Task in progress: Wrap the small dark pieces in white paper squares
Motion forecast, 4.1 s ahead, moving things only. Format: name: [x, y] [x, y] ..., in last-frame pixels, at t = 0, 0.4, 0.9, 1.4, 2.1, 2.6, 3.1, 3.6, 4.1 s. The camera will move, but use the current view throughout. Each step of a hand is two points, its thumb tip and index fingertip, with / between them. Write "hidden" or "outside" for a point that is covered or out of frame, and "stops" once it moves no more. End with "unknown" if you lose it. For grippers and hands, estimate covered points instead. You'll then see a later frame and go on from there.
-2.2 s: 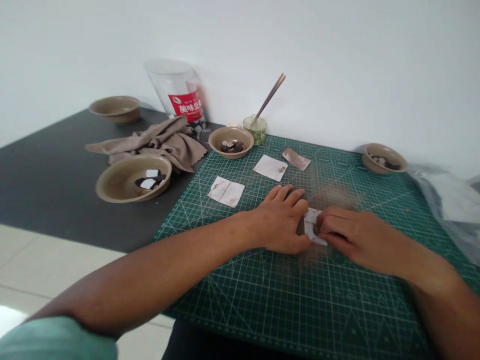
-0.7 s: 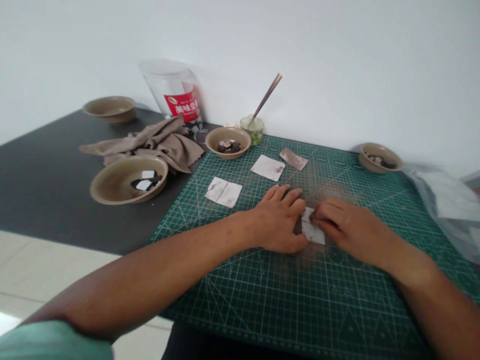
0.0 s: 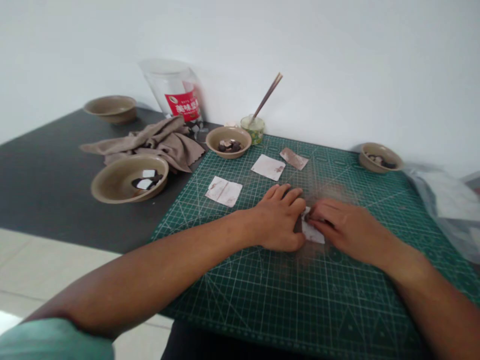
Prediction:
small flat dark brown piece: [307, 217] [312, 214] [319, 215] [319, 230] [321, 226] [305, 221] [314, 219] [307, 220] [320, 218]
right hand: [317, 224]/[317, 228] [319, 223]/[320, 227] [322, 224]/[324, 230] [321, 234]/[323, 239] [321, 232]/[322, 237] [317, 226]/[316, 229] [315, 227]/[316, 232] [317, 225]/[316, 230] [320, 223]/[324, 229]

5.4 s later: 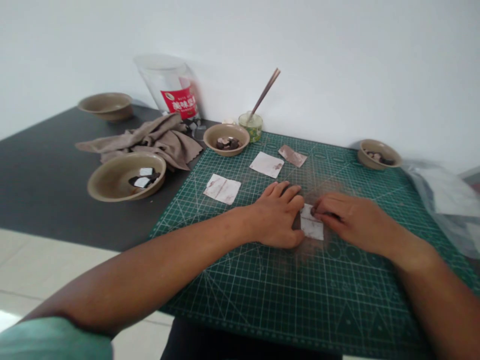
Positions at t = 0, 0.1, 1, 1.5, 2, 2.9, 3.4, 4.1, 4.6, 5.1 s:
small flat dark brown piece: [313, 212] [317, 223] [315, 210] [306, 220] [317, 209] [307, 221] [307, 211] [308, 215] [317, 218] [306, 221]

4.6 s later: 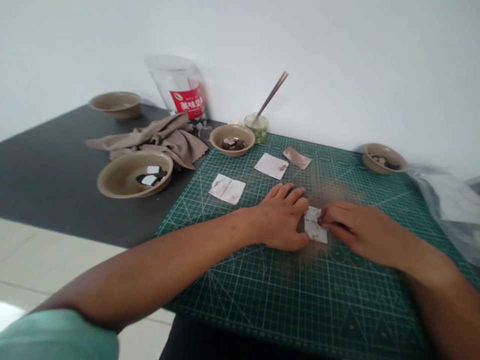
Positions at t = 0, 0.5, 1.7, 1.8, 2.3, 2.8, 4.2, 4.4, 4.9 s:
small flat dark brown piece: [320, 220] [309, 223] [321, 222] [314, 226] [315, 216] [314, 227] [316, 230] [320, 214] [309, 224]

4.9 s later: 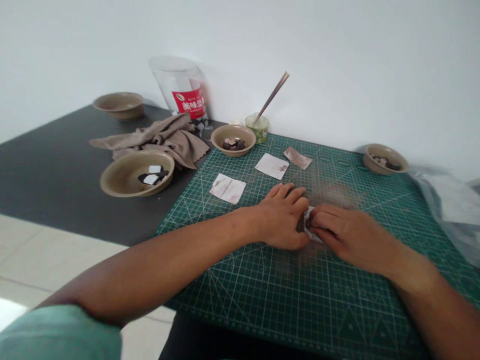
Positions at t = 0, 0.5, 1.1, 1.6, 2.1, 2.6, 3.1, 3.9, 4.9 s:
small flat dark brown piece: [308, 223] [316, 212] [318, 213] [313, 213] [321, 218] [312, 214] [307, 223] [317, 214] [364, 169]
left hand: [308, 236]/[303, 208] [307, 235]/[303, 209] [304, 234]/[303, 208] [304, 234]/[303, 209] [305, 234]/[303, 208] [306, 234]/[302, 210] [306, 234]/[301, 211] [307, 235]/[302, 209] outside
right hand: [317, 224]/[316, 228] [318, 219]/[321, 224] [318, 219]/[319, 224] [321, 217]/[323, 222] [322, 221]/[324, 226] [318, 220]/[320, 225] [316, 223]/[316, 228] [321, 223]/[323, 229] [377, 168]/[376, 168]

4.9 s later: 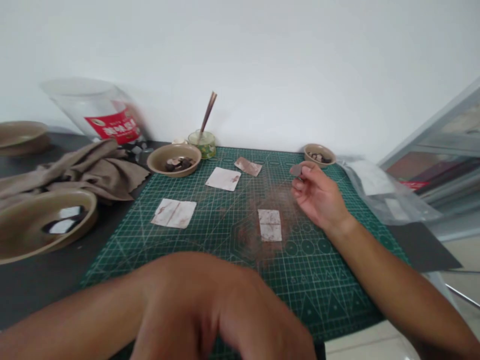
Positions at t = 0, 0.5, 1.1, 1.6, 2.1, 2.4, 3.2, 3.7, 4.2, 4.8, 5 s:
small flat dark brown piece: [295, 171] [298, 169] [290, 175] [269, 188] [270, 192] [271, 195] [269, 200] [271, 197] stops
right hand: [303, 169]/[305, 168] [304, 168]/[305, 168] [297, 173]/[298, 174] [275, 187]/[275, 187] [275, 191]/[270, 196] [277, 195]/[267, 194] [276, 199]/[263, 200] [274, 200]/[261, 196] [279, 189]/[270, 192] [280, 186]/[270, 209] [280, 189]/[270, 206]

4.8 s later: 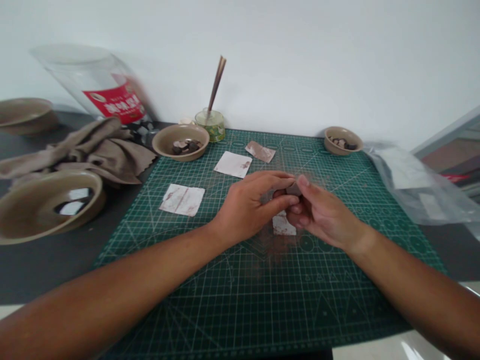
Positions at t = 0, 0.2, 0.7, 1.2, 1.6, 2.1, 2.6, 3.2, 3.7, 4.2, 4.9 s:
small flat dark brown piece: [294, 188] [292, 185] [288, 184] [290, 187] [290, 187] [285, 189] [288, 189] [290, 195] [290, 197] [290, 197] [290, 192]
left hand: [295, 201]/[298, 187] [295, 198]/[298, 184] [292, 195]/[284, 189] [296, 200]/[290, 185] [295, 200]/[293, 185] [286, 197]/[283, 182] [289, 199]/[292, 182] [290, 201]/[298, 190] [293, 206]/[305, 192] [292, 208]/[304, 193] [288, 197]/[290, 191]
right hand: [300, 175]/[286, 200] [301, 179]/[286, 197] [297, 180]/[290, 203] [296, 181]/[296, 205] [296, 182]/[295, 206] [294, 180]/[290, 201] [295, 182]/[288, 199] [291, 195]/[289, 207] [295, 195]/[290, 211] [297, 194]/[289, 213] [295, 190]/[288, 206]

